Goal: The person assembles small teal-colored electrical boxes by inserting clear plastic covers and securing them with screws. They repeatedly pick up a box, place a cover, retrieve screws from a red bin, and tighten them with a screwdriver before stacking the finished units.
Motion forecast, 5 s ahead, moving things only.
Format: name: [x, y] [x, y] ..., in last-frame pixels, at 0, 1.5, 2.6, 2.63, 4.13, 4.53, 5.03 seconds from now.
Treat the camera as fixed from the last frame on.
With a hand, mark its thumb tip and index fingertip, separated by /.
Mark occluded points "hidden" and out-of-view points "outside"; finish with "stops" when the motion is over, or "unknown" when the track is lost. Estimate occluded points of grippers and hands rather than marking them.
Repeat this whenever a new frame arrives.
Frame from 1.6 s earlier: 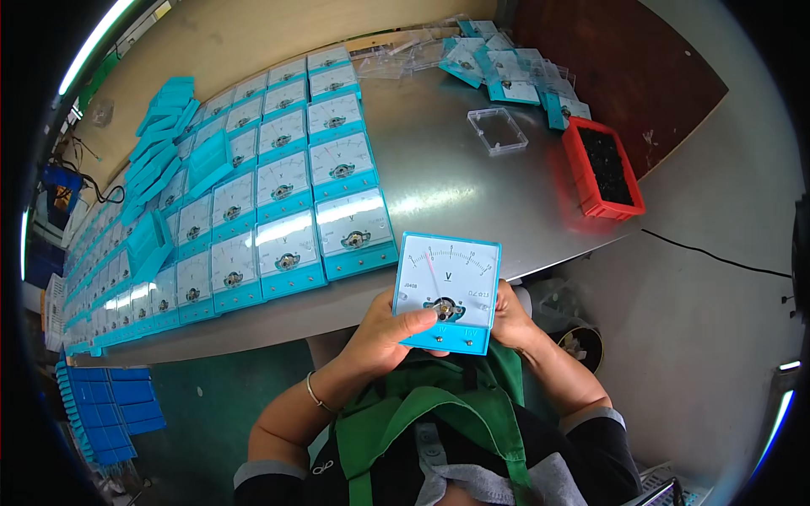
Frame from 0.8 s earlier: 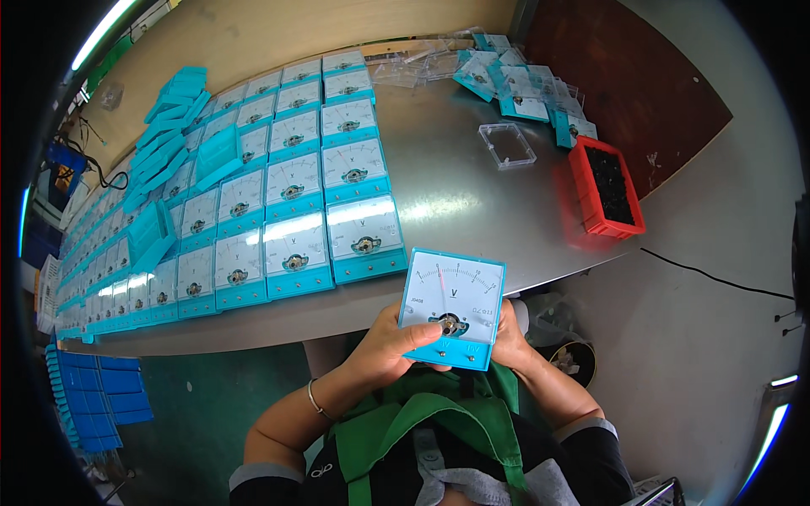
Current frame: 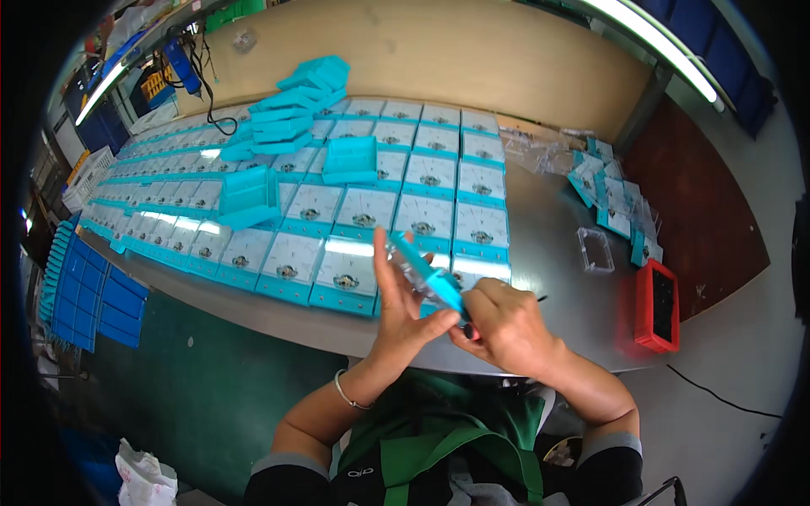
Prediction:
teal voltmeter with white dial: [424, 278] [509, 355] [535, 359] [536, 357] [534, 224] stops
teal voltmeter with white dial: [615, 207] [615, 207] [615, 207] [615, 207] [637, 233] [574, 304] [543, 347]
teal plastic back case: [351, 161] [570, 340] [556, 353] [557, 352] hidden hidden hidden
red-handled screwdriver: [473, 329] hidden [567, 368] [570, 367] hidden [621, 357] [616, 336]
left hand: [455, 312]/[378, 233] [510, 369]/[514, 301] [533, 406]/[542, 318] [535, 401]/[541, 313] [541, 264]/[548, 233] [549, 302]/[558, 297] [535, 358]/[535, 344]
right hand: [452, 328]/[473, 313] [558, 371]/[571, 315] [553, 394]/[554, 323] [552, 393]/[559, 326] [641, 257]/[639, 247] [603, 340]/[607, 327] [625, 311]/[611, 308]

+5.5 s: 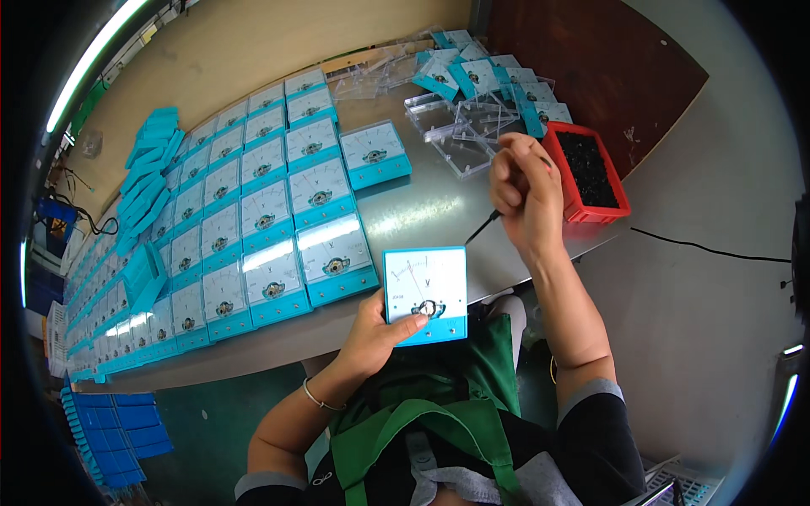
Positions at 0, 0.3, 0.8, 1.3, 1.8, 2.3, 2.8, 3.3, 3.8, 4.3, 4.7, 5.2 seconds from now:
teal voltmeter with white dial: [427, 295] [444, 316] [435, 337] [473, 323] [432, 335] [298, 424] [208, 379] [269, 394] [327, 380] [451, 350] [471, 321] [452, 332]
clear plastic cover: [463, 151] [457, 171] [437, 242] stops
red-handled screwdriver: [516, 196] [491, 209] [525, 244] [492, 251] [457, 259] [417, 268] [436, 253] [479, 216] [517, 182] [487, 193] [496, 258] [484, 282]
left hand: [427, 317]/[428, 292] [432, 345]/[434, 317] [434, 364]/[440, 333] [462, 347]/[472, 314] [439, 361]/[445, 333] [331, 426]/[331, 402] [230, 370]/[223, 365] [279, 396]/[274, 388] [334, 400]/[331, 378] [425, 370]/[441, 353] [450, 347]/[466, 320] [427, 360]/[453, 334]
right hand: [507, 152]/[489, 148] [455, 199]/[459, 191] [504, 241]/[503, 243] [581, 175]/[580, 168] [476, 238]/[471, 230] [395, 274]/[391, 269] [417, 255]/[409, 243] [493, 170]/[489, 155] [517, 194]/[512, 188] [447, 210]/[440, 209] [477, 252]/[479, 245] [467, 290]/[463, 279]

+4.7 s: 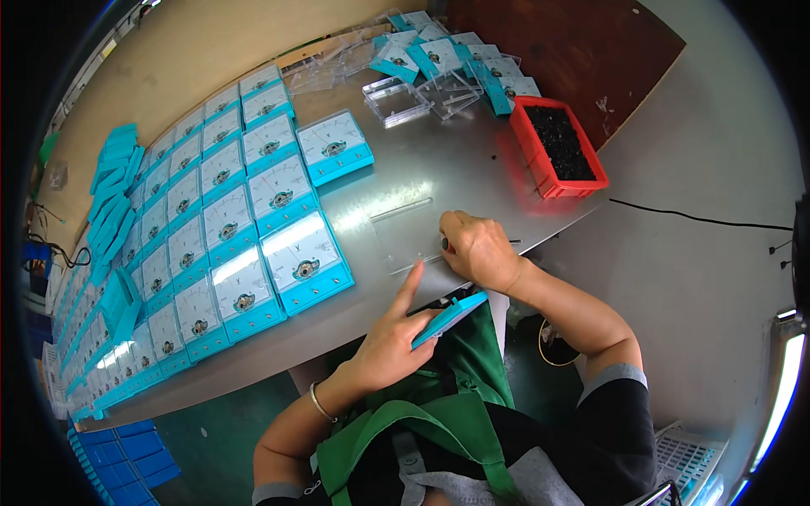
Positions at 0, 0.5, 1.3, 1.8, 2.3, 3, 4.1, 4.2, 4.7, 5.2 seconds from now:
teal voltmeter with white dial: [449, 319] [435, 332] [431, 329] [424, 327] [425, 329] [390, 346] [383, 293] [385, 293] [402, 300] [403, 306]
clear plastic cover: [409, 234] [409, 234] [409, 234] [409, 234] [409, 234] [407, 253] [356, 274] [360, 278] [390, 288] [393, 296]
red-handled screwdriver: [471, 243] [461, 270] [448, 237] [433, 220] [464, 249] [479, 243] [438, 272] [440, 272] [458, 287] [462, 300]
left hand: [432, 341]/[446, 312] [410, 356]/[434, 327] [406, 352]/[421, 336] [404, 353]/[413, 336] [401, 353]/[413, 334] [379, 376]/[379, 349] [321, 289]/[369, 277] [325, 290]/[374, 279] [340, 293]/[393, 288] [394, 340]/[396, 304]
right hand: [451, 238]/[452, 231] [443, 281]/[438, 269] [432, 276]/[424, 273] [397, 238]/[392, 224] [440, 252]/[426, 258] [442, 278]/[418, 237] [411, 313]/[390, 256] [411, 314]/[392, 260] [429, 325]/[408, 274] [427, 317]/[415, 304]

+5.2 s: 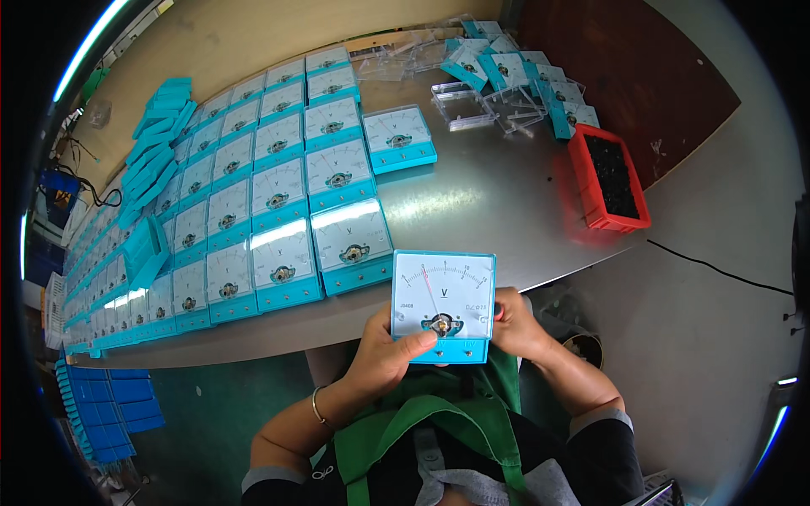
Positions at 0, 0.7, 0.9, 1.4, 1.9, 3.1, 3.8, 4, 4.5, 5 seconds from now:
teal voltmeter with white dial: [443, 306] [425, 309] [415, 285] [191, 349] [189, 374] [379, 344] [408, 316] [426, 315] [448, 270] [443, 219]
teal plastic back case: [147, 250] [147, 250] [147, 250] [147, 250] [159, 230] [473, 225] [451, 293] [444, 299] [465, 243] hidden
clear plastic cover: [443, 295] [428, 295] [421, 271] hidden hidden hidden [388, 306] [412, 308] [440, 263] [441, 206]
red-handled screwdriver: [499, 310] [502, 307] [504, 306] [225, 251] [203, 231] [534, 243] [493, 301] [476, 322] [503, 297] hidden
left hand: [431, 338]/[437, 303] [418, 341]/[424, 301] [414, 332]/[380, 260] [199, 370]/[174, 308] [210, 401]/[180, 335] [374, 379]/[376, 274] [425, 331]/[392, 245] [457, 361]/[411, 252] [475, 314]/[455, 237] [438, 268]/[460, 222]
right hand: [463, 320]/[453, 306] [490, 314]/[465, 305] [458, 318]/[458, 304] [207, 273]/[188, 259] [187, 258]/[183, 254] [480, 269]/[483, 203] [468, 336]/[450, 260] [448, 366]/[446, 270] [463, 302]/[485, 245] [489, 173]/[490, 152]

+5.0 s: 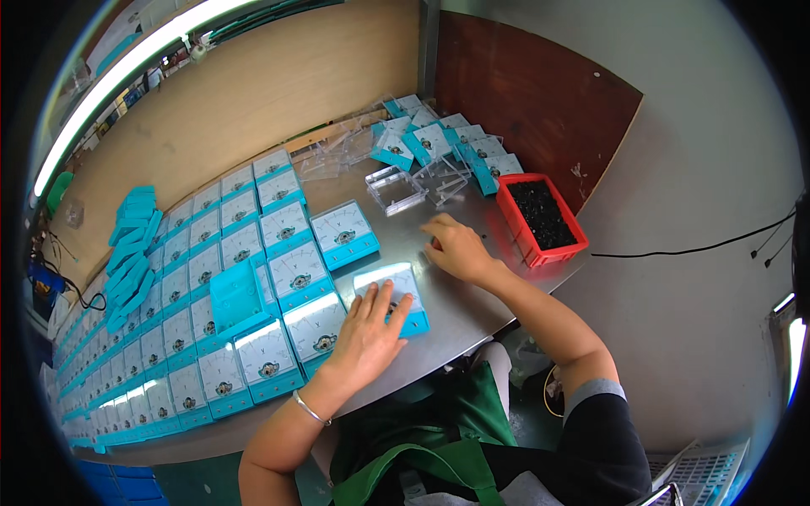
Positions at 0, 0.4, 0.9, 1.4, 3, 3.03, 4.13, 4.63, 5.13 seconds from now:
teal voltmeter with white dial: [391, 300] [360, 272] stops
teal voltmeter with white dial: [392, 145] [392, 145] [392, 145] [388, 137] [423, 367] [424, 366] [452, 402] [434, 391] [439, 396]
clear plastic cover: [387, 290] [355, 263] stops
clear plastic cover: [395, 190] [410, 234] [445, 240] [445, 240] [445, 240] [445, 240] [435, 325] [413, 342] [413, 342]
clear plastic cover: hidden [401, 219] [438, 236] stops
clear plastic cover: [442, 180] [442, 180] [427, 182] [413, 196] stops
red-handled screwdriver: hidden hidden hidden hidden [435, 320] [435, 318] [497, 313] [485, 244] [452, 340]
left hand: [400, 341]/[408, 298] [370, 309]/[367, 265] [441, 395]/[449, 365] [446, 398]/[454, 373] [427, 386]/[430, 371] [427, 384]/[430, 370] [434, 423]/[445, 404] [419, 417]/[429, 397] [421, 422]/[433, 402]
right hand: [427, 247]/[424, 226] [421, 259]/[418, 252] [424, 200]/[425, 195] [379, 174]/[393, 163] [436, 297]/[423, 300] [437, 296]/[424, 299] [477, 315]/[482, 318] [483, 248]/[483, 245] [449, 356]/[445, 354]

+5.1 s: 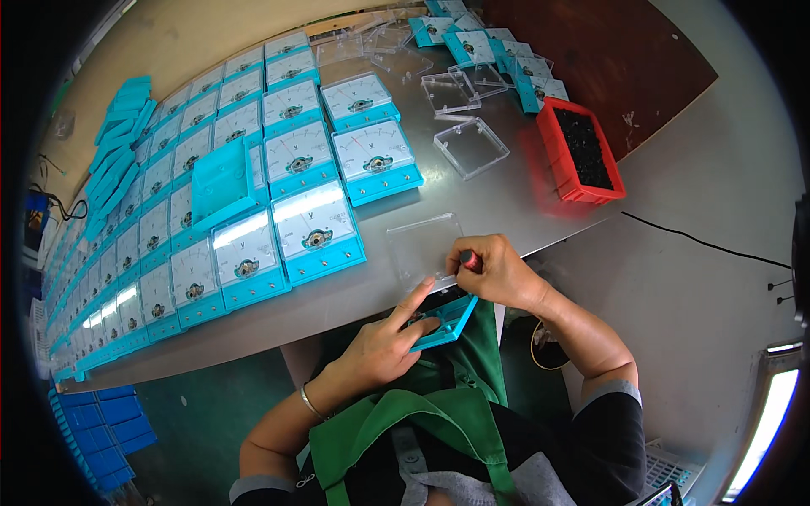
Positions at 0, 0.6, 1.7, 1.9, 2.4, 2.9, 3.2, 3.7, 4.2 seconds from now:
teal voltmeter with white dial: [444, 323] [432, 322] [428, 313] [429, 316] [429, 318] [427, 325] [382, 309] [397, 297] [399, 301]
clear plastic cover: [428, 253] [428, 253] [428, 253] [428, 253] [428, 253] [428, 253] [433, 252] [401, 275] [398, 283]
red-handled screwdriver: [470, 259] [456, 276] [467, 241] [485, 238] [489, 250] [487, 241] [479, 264] [470, 296] [458, 291]
left hand: [415, 348]/[433, 327] [408, 345]/[422, 323] [403, 336]/[416, 316] [409, 335]/[417, 320] [403, 342]/[418, 319] [405, 346]/[415, 318] [381, 340]/[386, 305] [349, 286]/[393, 280] [354, 289]/[398, 282]
right hand: [463, 277]/[458, 273] [452, 282]/[446, 274] [433, 274]/[426, 244] [441, 241]/[437, 225] [457, 243]/[449, 242] [460, 224]/[450, 212] [467, 271]/[447, 235] [444, 327]/[427, 267] [435, 326]/[411, 278]

